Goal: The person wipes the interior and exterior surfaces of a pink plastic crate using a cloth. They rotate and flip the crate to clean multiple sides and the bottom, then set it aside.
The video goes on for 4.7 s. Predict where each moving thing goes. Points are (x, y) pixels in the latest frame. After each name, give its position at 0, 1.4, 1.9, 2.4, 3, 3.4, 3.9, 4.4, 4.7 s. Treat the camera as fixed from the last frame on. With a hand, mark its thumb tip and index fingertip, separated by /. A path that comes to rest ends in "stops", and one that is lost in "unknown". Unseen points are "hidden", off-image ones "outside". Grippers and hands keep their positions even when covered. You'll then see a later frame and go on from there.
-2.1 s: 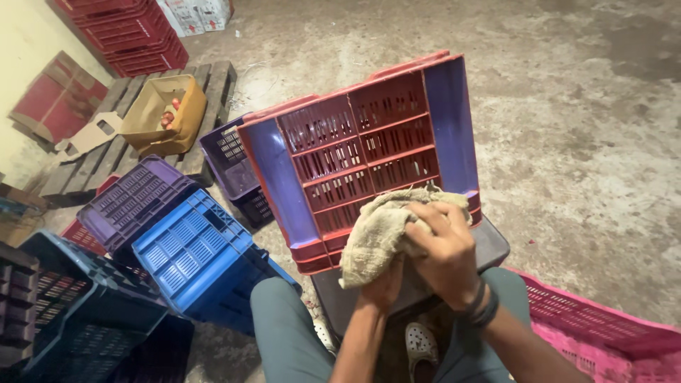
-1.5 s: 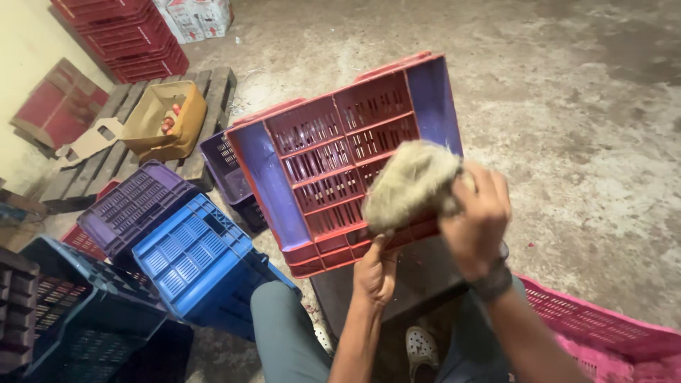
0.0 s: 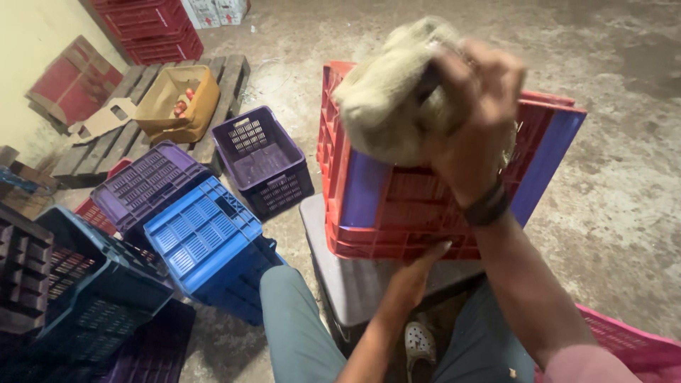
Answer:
red plastic crate with blue-purple corners: (436, 181) (360, 111) (363, 118) (370, 134) (363, 151) (362, 131) (247, 103) (130, 123) (141, 89)
beige cleaning cloth: (399, 94) (440, 152) (364, 177) (378, 66) (399, 41) (406, 269) (535, 311) (494, 299) (437, 276)
left hand: (442, 249)/(439, 231) (345, 179)/(386, 151) (368, 205)/(389, 177) (374, 202)/(396, 183) (374, 208)/(399, 189) (352, 200)/(368, 180) (200, 64)/(200, 57) (95, 42)/(85, 29) (412, 289)/(415, 233)
right hand: (419, 86)/(433, 56) (479, 171)/(475, 142) (374, 203)/(365, 175) (404, 86)/(391, 64) (426, 41)/(413, 35) (445, 286)/(422, 262) (567, 334)/(558, 306) (519, 312)/(510, 285) (455, 278)/(448, 252)

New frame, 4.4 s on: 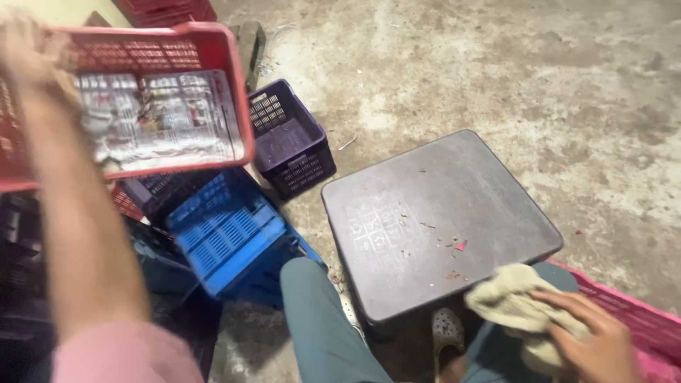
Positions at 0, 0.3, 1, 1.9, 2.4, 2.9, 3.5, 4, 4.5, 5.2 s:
red plastic crate with blue-purple corners: (133, 104) (127, 76) (183, 97) stops
beige cleaning cloth: (518, 309) (454, 291) (412, 311) (398, 313) (350, 198) (271, 203) (252, 230) (451, 207) (431, 204) (394, 214)
pink plastic crate: (633, 324) (633, 324) (633, 324) outside (562, 220) (488, 156) (440, 177) (425, 181) stops
left hand: (61, 29)/(51, 12) (425, 306)/(430, 241) (388, 315)/(378, 294) (366, 319)/(359, 295) (336, 218)/(336, 208) (286, 210)/(298, 200) (248, 239)/(234, 233) (410, 196)/(386, 146) (362, 221)/(352, 189) (336, 207)/(328, 175)
right hand: (547, 325)/(538, 294) (475, 295)/(468, 262) (653, 332)/(643, 331) outside unknown

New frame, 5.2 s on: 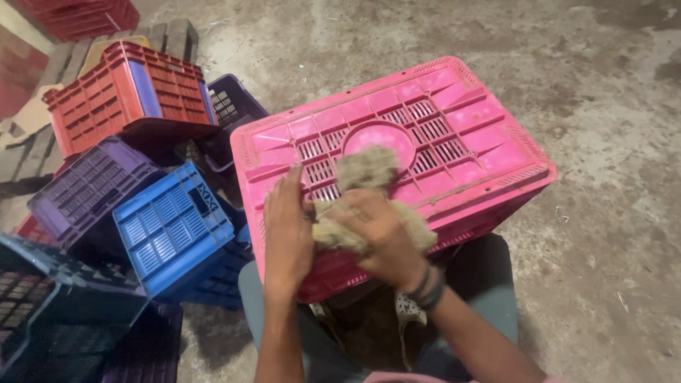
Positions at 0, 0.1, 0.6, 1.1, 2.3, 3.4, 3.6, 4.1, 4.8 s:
beige cleaning cloth: (367, 197) (353, 205) (447, 138) (277, 201) (278, 104) (312, 184) (336, 185) (348, 143) (353, 145)
left hand: (309, 197)/(298, 166) (290, 195)/(287, 167) (280, 206)/(261, 187) (214, 222)/(234, 183) (248, 197)/(227, 185) (247, 189)/(245, 163) (251, 187)/(253, 165) (262, 185)/(262, 166) (270, 187)/(264, 171)
right hand: (355, 242)/(331, 213) (336, 244)/(318, 217) (458, 172)/(463, 138) (271, 256)/(246, 222) (304, 123)/(284, 108) (313, 235)/(301, 180) (353, 223)/(339, 183) (362, 165)/(353, 133) (375, 176)/(355, 148)

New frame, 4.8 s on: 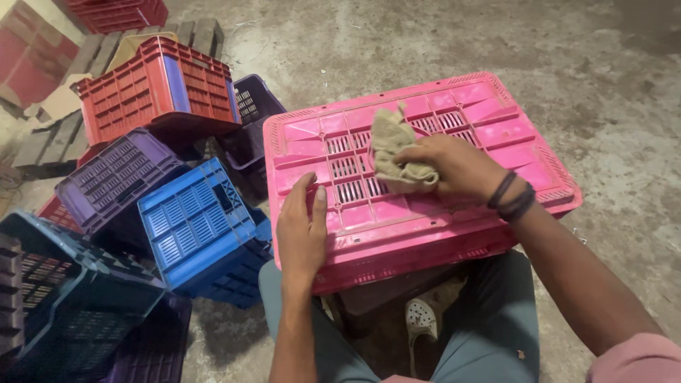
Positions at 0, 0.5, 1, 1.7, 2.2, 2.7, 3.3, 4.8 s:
beige cleaning cloth: (399, 154) (376, 148) (391, 125) (509, 146) (311, 218) (512, 172) (282, 156) (338, 110)
left hand: (321, 190)/(312, 174) (338, 194)/(312, 168) (341, 194)/(312, 171) (316, 194)/(314, 176) (254, 201)/(292, 166) (263, 206)/(269, 164) (294, 205)/(264, 171) (302, 202)/(268, 175)
right hand: (419, 186)/(400, 158) (380, 180)/(364, 165) (402, 128)/(393, 112) (510, 166)/(518, 141) (314, 268)/(303, 242) (504, 183)/(518, 167) (306, 193)/(278, 179) (332, 99)/(325, 92)

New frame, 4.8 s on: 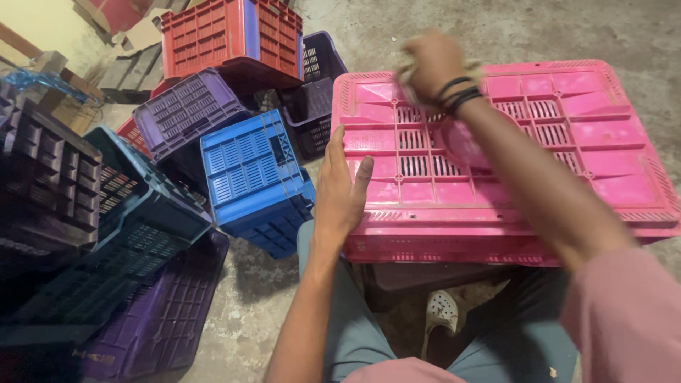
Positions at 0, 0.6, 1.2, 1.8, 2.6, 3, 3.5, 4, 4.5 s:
beige cleaning cloth: (415, 77) (377, 148) (539, 151) (448, 173) (356, 108) (434, 62) (629, 112) (583, 148) (666, 160)
left hand: (371, 158)/(338, 126) (342, 151)/(319, 121) (349, 154)/(332, 122) (342, 157)/(341, 125) (313, 169)/(301, 132) (347, 150)/(330, 141) (359, 155)/(336, 143) stops
right hand: (411, 64)/(406, 54) (398, 184)/(386, 174) (524, 183)/(547, 161) (487, 225)/(468, 193) (324, 153)/(312, 137) (435, 70)/(429, 61) (621, 128)/(636, 108) (561, 172)/(601, 112) (652, 179)/outside

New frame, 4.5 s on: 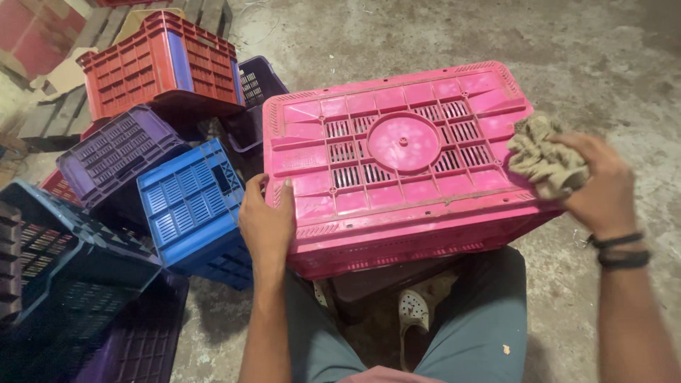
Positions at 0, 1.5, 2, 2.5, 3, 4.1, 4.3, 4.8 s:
beige cleaning cloth: (545, 156) (303, 198) (550, 130) (568, 123) (540, 232) (523, 97) (507, 71) (542, 97)
pink plastic crate: (410, 167) (410, 167) (411, 174) (404, 140) (404, 162) (404, 156) stops
left hand: (287, 182)/(264, 176) (273, 182)/(263, 175) (287, 150)/(263, 142) (283, 127)/(259, 107) (242, 201)/(246, 202) (445, 219)/(446, 171) (446, 218)/(448, 176) (446, 202)/(445, 157)
right hand: (538, 174)/(553, 142) (308, 248)/(288, 211) (557, 153)/(571, 128) (590, 124)/(587, 109) (557, 222)/(557, 216) (529, 133)/(531, 97) (522, 95)/(520, 58) (555, 143)/(551, 107)

